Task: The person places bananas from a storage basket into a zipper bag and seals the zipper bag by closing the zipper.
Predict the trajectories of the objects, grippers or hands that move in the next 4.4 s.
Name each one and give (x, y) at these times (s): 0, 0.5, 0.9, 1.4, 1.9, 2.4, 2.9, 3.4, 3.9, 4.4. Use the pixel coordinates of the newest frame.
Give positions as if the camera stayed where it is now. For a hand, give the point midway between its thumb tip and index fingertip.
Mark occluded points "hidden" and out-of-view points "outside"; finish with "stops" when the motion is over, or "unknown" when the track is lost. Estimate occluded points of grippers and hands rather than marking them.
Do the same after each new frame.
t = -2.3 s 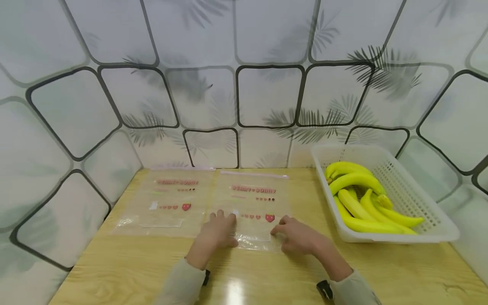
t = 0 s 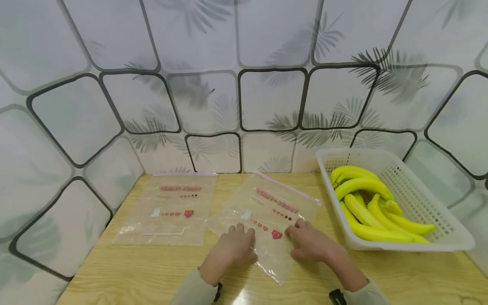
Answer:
clear zipper bag with red print: (265, 219) (266, 220) (266, 220) (264, 220) (262, 218) (256, 216) (256, 213) stops
left hand: (253, 248) (248, 245) (252, 248) (244, 247) (239, 244) (237, 243) (230, 232) (230, 234) (228, 233) (233, 223)
right hand: (290, 245) (290, 243) (291, 244) (292, 239) (295, 237) (293, 237) (288, 241) (287, 243) (287, 243) (292, 224)

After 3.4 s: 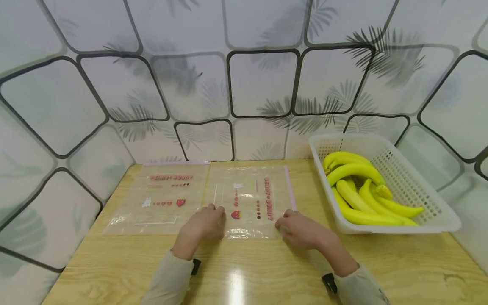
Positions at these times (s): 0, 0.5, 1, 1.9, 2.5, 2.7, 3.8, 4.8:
clear zipper bag with red print: (247, 202) (246, 201) (246, 200) (247, 200) (244, 199) (248, 197) (251, 192) (239, 193)
left hand: (222, 224) (220, 223) (225, 213) (290, 204) (286, 200) (288, 197) (290, 185) (243, 178)
right hand: (280, 231) (279, 231) (284, 212) (304, 204) (304, 202) (303, 199) (291, 197) (269, 202)

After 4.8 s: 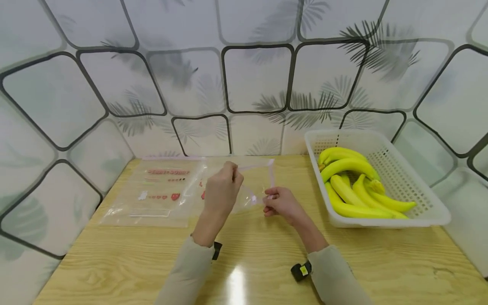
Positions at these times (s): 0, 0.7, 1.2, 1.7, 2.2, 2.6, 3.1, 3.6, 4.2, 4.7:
clear zipper bag with red print: (233, 186) (233, 193) (231, 190) (228, 191) (225, 191) (220, 190) (219, 189) (218, 190) (217, 189) (215, 188)
yellow banana: (348, 194) (348, 194) (348, 194) (348, 194) (348, 194) (348, 194) (348, 194) (348, 193) (352, 193) (361, 188)
left hand: (236, 171) (235, 187) (230, 179) (226, 175) (227, 174) (223, 173) (223, 173) (221, 173) stops
right hand: (263, 197) (259, 196) (264, 194) (267, 190) (268, 188) (287, 178) (351, 196) (351, 201) (361, 196) (373, 188)

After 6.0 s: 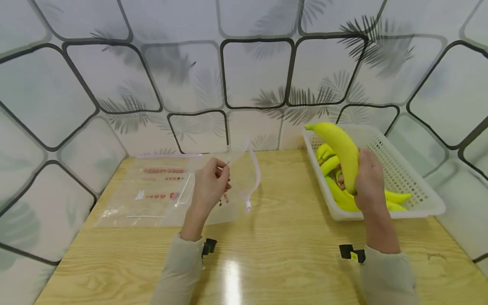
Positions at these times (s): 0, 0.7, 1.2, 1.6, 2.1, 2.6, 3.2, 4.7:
clear zipper bag with red print: (219, 186) (219, 187) (221, 187) (222, 188) (224, 189) (224, 189) (229, 192) (235, 193)
yellow banana: (345, 151) (281, 174) (269, 178) (262, 183) (262, 183) (262, 183) (246, 185) (241, 195)
right hand: (351, 151) (288, 181) (282, 179) (277, 182) (278, 182) (280, 180) (278, 182) (293, 178)

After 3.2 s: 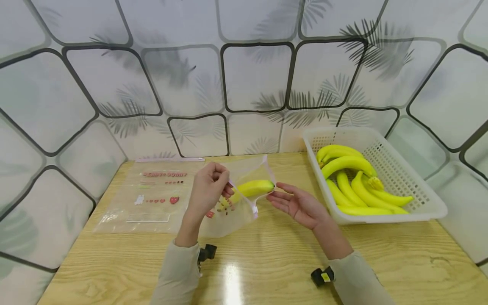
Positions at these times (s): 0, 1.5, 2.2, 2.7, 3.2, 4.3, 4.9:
yellow banana: (247, 189) (241, 199) stops
yellow banana: (370, 197) (370, 197) (366, 192) (362, 195) hidden (355, 170) (321, 175)
right hand: (279, 185) (294, 182) (372, 199) (370, 204) unknown

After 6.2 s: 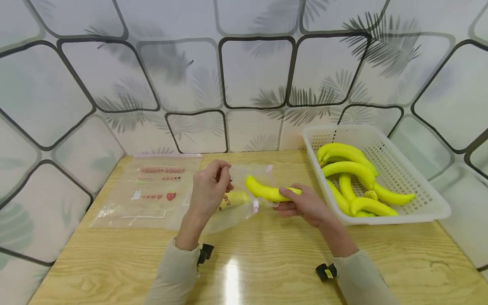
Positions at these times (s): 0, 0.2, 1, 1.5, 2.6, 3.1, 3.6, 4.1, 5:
yellow banana: (232, 199) (237, 198) (238, 193) (237, 195) (236, 195) (239, 199) (238, 198) (244, 202) (244, 202)
yellow banana: (269, 192) (271, 189) (264, 179) (250, 179) (242, 180) (244, 185) (242, 182) (248, 185) (248, 184)
yellow banana: (372, 205) (372, 205) (372, 205) (372, 205) (372, 205) (372, 205) (372, 205) (369, 204) (366, 168)
left hand: (230, 168) (232, 169) (237, 169) (234, 167) (237, 170) (239, 171) (236, 167) (242, 172) (243, 172)
right hand: (281, 191) (281, 186) (279, 172) (278, 172) (277, 172) (279, 176) (315, 174) (358, 202) (366, 151)

